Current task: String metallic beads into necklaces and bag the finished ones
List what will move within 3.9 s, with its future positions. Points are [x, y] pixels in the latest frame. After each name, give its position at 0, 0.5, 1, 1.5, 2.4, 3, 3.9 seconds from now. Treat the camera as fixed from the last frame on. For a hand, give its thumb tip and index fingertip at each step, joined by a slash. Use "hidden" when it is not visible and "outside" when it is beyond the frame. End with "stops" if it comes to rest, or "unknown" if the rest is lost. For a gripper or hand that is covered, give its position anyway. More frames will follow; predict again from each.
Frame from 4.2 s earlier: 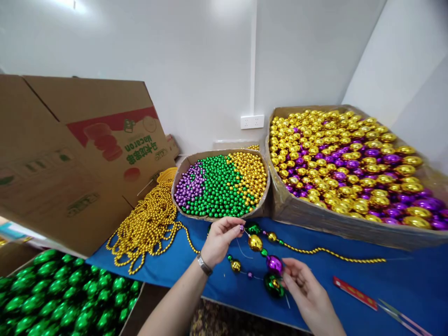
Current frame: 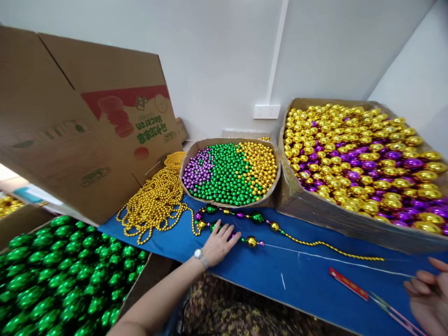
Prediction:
long beading needle: hidden [372, 239] [326, 233] [246, 250] [254, 253] [267, 259] [262, 231]
large green bead: hidden hidden hidden [219, 225] [231, 232] [250, 244] [277, 250]

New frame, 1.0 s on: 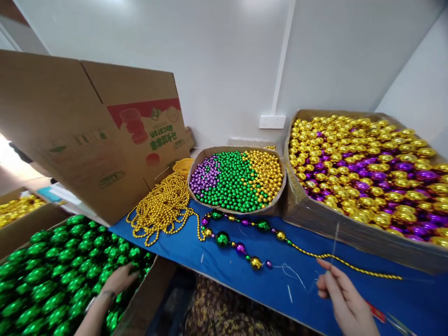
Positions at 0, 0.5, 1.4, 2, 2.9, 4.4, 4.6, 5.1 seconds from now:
long beading needle: [335, 243] [252, 255] [261, 260] [273, 267] [269, 238] hidden [297, 250] [323, 236]
large green bead: hidden [226, 229] [237, 237] [256, 249] [284, 258] [290, 263] [298, 267] [318, 256]
left hand: [143, 268]/[139, 271] [217, 222]/[223, 219] [229, 225]/[241, 226] [254, 245]/[257, 235] [258, 222]/[259, 215] [289, 245]/[286, 247] [296, 244]/[295, 246] [346, 189]/[341, 190]
right hand: [325, 274]/[318, 261] [279, 293]/[267, 276] [289, 291]/[275, 275] [293, 286]/[282, 273] [297, 281]/[289, 271] [306, 275]/[297, 258] [313, 272]/[305, 254] [330, 256]/[316, 245]

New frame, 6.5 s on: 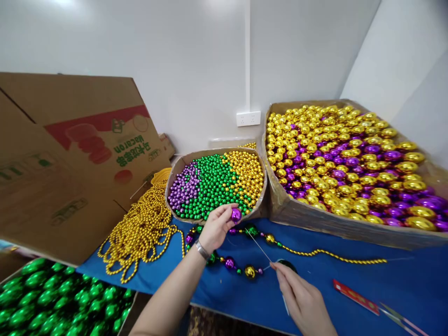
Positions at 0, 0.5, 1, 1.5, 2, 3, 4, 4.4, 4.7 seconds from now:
long beading needle: [260, 248] [263, 251] [264, 254] [265, 262] [265, 264] [254, 245] [258, 245] stops
medium purple bead: [236, 215] [242, 233] [239, 236] [246, 245] [250, 248] [271, 263] stops
medium gold bead: hidden [216, 219] [216, 219] [216, 219] [216, 219] [232, 231] [220, 222] [215, 219] [215, 219]
left hand: [232, 208]/[237, 205] [240, 229]/[242, 220] [245, 242]/[246, 224] [254, 250]/[244, 232] [258, 254]/[245, 232] [229, 225]/[234, 217] [232, 209]/[237, 207] [241, 223]/[244, 220] [244, 228]/[245, 223]
right hand: [281, 277]/[271, 264] [287, 279]/[277, 266] [298, 282]/[284, 267] [288, 287]/[276, 274] [283, 285]/[272, 272] [288, 283]/[278, 268] stops

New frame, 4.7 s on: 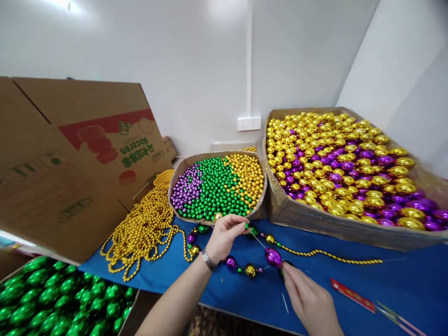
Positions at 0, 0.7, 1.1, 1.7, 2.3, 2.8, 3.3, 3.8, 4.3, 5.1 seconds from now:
multicolored bead necklace: [231, 256] [231, 256] [231, 256] [231, 256] [231, 256] [240, 267] [227, 263] [231, 259] [237, 267] [247, 263]
long beading needle: [258, 241] [256, 240] [251, 240] [252, 242] [261, 257] [266, 258] [267, 250] [265, 252] [266, 259] [279, 262]
large green bead: [286, 269] [286, 269] [286, 269] [286, 269] [286, 269] hidden hidden hidden hidden [289, 279]
medium purple bead: [273, 258] [273, 259] [271, 259] [270, 260] [269, 264] [274, 268] [282, 267] [278, 268] [280, 274] [291, 274]
medium gold bead: [218, 217] [228, 223] [234, 227] [238, 231] [248, 243] [255, 246] [263, 245] [260, 246] [259, 253] [272, 255]
small green bead: [247, 226] [263, 246] [260, 247] [258, 248] [258, 253] [265, 256] [273, 255] [269, 256] [269, 262] [281, 264]
small purple bead: hidden hidden hidden hidden hidden hidden hidden hidden [241, 235] [261, 244]
left hand: [246, 225]/[247, 221] [228, 219]/[229, 214] [236, 230]/[240, 220] [239, 233]/[242, 221] [252, 246]/[250, 234] [255, 248]/[258, 236] [189, 206]/[190, 205] [214, 217]/[217, 213] [239, 232]/[241, 229] [266, 248]/[261, 240]
right hand: [288, 276]/[279, 263] [289, 278]/[279, 265] [287, 277]/[277, 265] [286, 278]/[276, 266] [283, 276]/[276, 270] [283, 271]/[279, 259] [289, 272]/[285, 260] [287, 274]/[283, 262] [291, 278]/[288, 267] [300, 278]/[298, 268]

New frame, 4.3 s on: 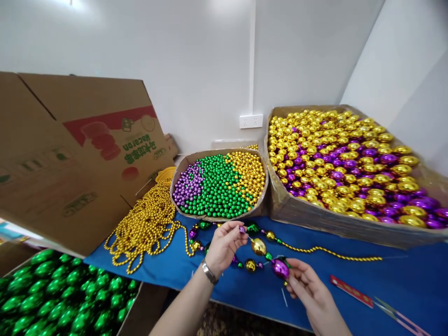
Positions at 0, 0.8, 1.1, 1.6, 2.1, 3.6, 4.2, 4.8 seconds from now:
multicolored bead necklace: [238, 259] [249, 255] [248, 247] [256, 254] [234, 253] [213, 255] stops
long beading needle: [266, 254] [279, 257] [304, 270] [321, 266] hidden [370, 247] [318, 240] [248, 271]
large green bead: hidden [288, 273] [297, 283] hidden hidden [227, 252] stops
medium purple bead: [280, 269] [291, 269] [310, 284] [311, 290] [248, 254] stops
medium gold bead: [259, 247] [272, 250] [305, 274] [283, 267] [267, 263] stops
small green bead: [269, 257] [281, 259] [274, 260] [266, 260] [257, 260] stops
small purple bead: [242, 230] [262, 239] [266, 249] [271, 261] [275, 271] stops
left hand: [240, 227]/[242, 224] [266, 243]/[261, 235] [303, 266]/[305, 265] [331, 268]/[334, 262] [278, 271]/[281, 268] [125, 277]/[122, 273] [126, 302]/[122, 305] [211, 234]/[216, 229]
right hand: [291, 272]/[287, 262] [299, 272]/[298, 262] [312, 282]/[312, 274] [324, 290]/[315, 279] unknown

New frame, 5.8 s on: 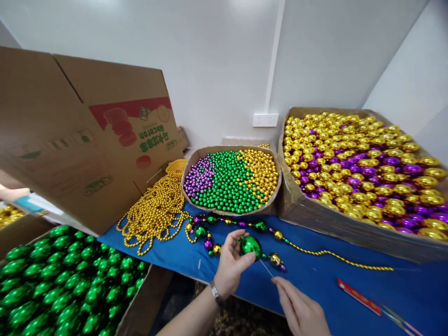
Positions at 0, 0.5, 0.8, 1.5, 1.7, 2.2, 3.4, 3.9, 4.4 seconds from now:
long beading needle: [267, 269] [270, 268] [275, 269] [277, 239] [281, 237] [279, 242] [336, 230] [327, 231] [317, 232]
large green bead: [251, 247] [255, 248] [264, 255] [292, 260] [295, 258] [292, 261] [322, 258] [319, 260] [316, 262]
small gold bead: hidden hidden hidden hidden [267, 210] [274, 227] hidden hidden hidden
left hand: [255, 255]/[244, 232] [259, 255]/[248, 233] [265, 260]/[254, 232] [264, 196]/[266, 196] [267, 205]/[270, 205] [274, 224]/[274, 222] [349, 183]/[347, 188] [335, 199]/[335, 191] [324, 182]/[327, 174]
right hand: [283, 290]/[271, 278] [287, 291]/[276, 279] [291, 289]/[280, 278] [311, 288]/[301, 276] [312, 285]/[302, 272] [310, 287]/[299, 274] [336, 254]/[322, 241] unknown

